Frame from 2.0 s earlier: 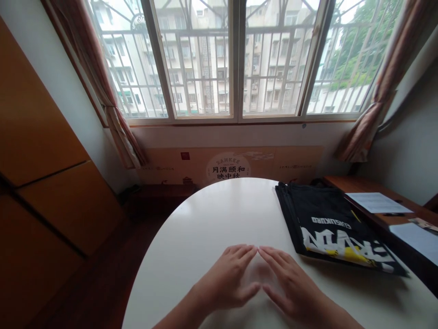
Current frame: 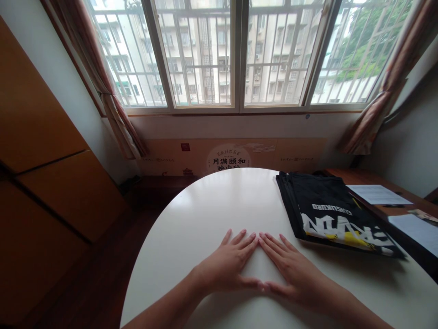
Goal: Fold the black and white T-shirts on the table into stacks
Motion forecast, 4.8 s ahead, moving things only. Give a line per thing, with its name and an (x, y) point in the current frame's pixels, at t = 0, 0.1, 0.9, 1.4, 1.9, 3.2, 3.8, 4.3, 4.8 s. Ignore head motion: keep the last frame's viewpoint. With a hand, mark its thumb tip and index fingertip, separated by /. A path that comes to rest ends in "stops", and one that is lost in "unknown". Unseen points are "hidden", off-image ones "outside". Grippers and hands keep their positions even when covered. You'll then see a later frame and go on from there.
black T-shirt with white and yellow print: (333, 216) (333, 216) (333, 216) (333, 216) (333, 216) (321, 208) (265, 196) (214, 212) (211, 194)
left hand: (268, 296)/(263, 237) (268, 296)/(263, 237) (268, 295)/(263, 237) (268, 294)/(263, 238) (268, 294)/(264, 238) (255, 249)/(259, 235) (252, 180)/(242, 189) (203, 157)/(200, 169) (190, 158)/(190, 165)

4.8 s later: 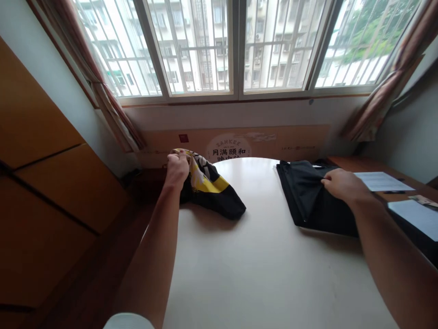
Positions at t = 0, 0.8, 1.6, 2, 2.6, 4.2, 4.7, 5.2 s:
black T-shirt with white and yellow print: (209, 186) (194, 184) (194, 184) (194, 184) (194, 184) (194, 184) hidden hidden
plain black T-shirt: (316, 202) (285, 156) (252, 237) (250, 235) (272, 213) (208, 195) (221, 211) (221, 211)
white T-shirt: hidden (327, 194) (327, 194) (327, 194) (327, 194) (319, 189) (289, 181) (253, 204)
left hand: (185, 149)/(186, 156) (277, 185)/(272, 180) (237, 158)/(236, 162) (235, 161)/(235, 164) (262, 191)/(252, 196) (202, 173)/(202, 164) (282, 193)/(274, 190) (263, 153)/(245, 175)

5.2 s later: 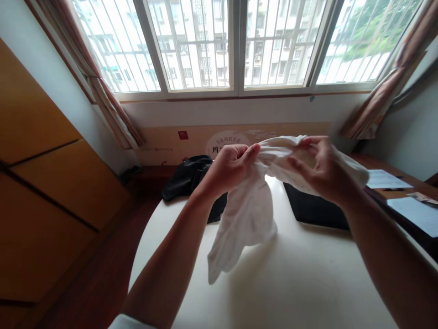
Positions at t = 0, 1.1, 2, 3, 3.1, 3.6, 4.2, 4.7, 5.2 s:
white T-shirt: (257, 196) (287, 192) (195, 175) stops
plain black T-shirt: (320, 208) (320, 208) hidden (263, 159) (261, 162) (252, 190) (292, 209) (294, 196) (285, 204)
left hand: (267, 145)/(248, 168) (292, 207)/(278, 196) (223, 174)/(211, 172) (262, 135)/(252, 148) (252, 129)/(245, 144) (232, 142)/(225, 154) (266, 170)/(259, 159) (244, 147)/(244, 157) (241, 146)/(239, 157)

